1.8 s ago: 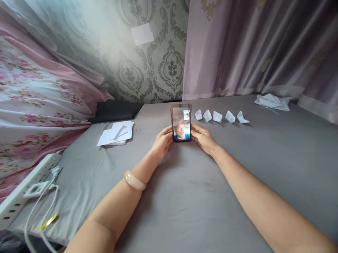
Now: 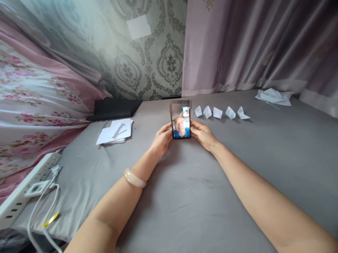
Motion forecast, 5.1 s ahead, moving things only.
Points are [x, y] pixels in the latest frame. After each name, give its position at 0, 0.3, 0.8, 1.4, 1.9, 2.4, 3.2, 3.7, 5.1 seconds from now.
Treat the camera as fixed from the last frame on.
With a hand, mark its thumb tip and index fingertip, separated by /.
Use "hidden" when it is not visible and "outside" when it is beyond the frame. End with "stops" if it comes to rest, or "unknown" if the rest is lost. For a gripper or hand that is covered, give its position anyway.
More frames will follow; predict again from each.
left hand: [174, 129]/[175, 124] [174, 128]/[174, 124] [174, 130]/[174, 123] [173, 136]/[175, 123] [173, 137]/[175, 123] [174, 130]/[175, 124] [174, 129]/[176, 124] stops

